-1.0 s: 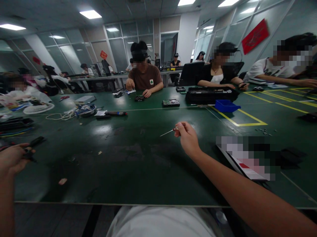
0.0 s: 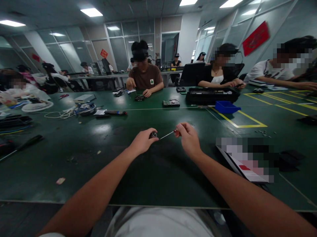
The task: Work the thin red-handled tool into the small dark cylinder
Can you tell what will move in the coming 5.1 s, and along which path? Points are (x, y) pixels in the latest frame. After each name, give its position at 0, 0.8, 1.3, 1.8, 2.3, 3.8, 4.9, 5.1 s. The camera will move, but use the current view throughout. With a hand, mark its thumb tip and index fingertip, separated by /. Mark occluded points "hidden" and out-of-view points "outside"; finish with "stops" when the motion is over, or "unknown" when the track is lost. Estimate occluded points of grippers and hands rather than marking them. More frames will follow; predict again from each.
right hand: (177, 124)/(176, 128) (171, 127)/(170, 129) (171, 129)/(169, 132) (172, 128)/(169, 128) (177, 122)/(175, 128) (177, 123)/(176, 127) (173, 129)/(172, 129) (174, 127)/(172, 132)

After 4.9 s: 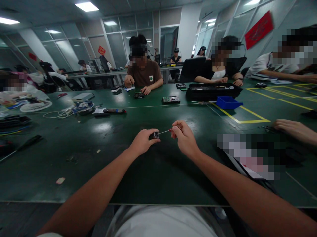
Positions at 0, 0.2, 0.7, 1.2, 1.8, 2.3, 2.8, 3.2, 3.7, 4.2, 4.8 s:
right hand: (173, 126)/(172, 127) (173, 124)/(172, 130) (174, 124)/(171, 126) (178, 120)/(176, 125) (176, 121)/(174, 124) (173, 124)/(172, 127) (174, 124)/(169, 125) (175, 121)/(175, 124) (176, 120)/(176, 124) (174, 122)/(173, 125) (173, 124)/(171, 129)

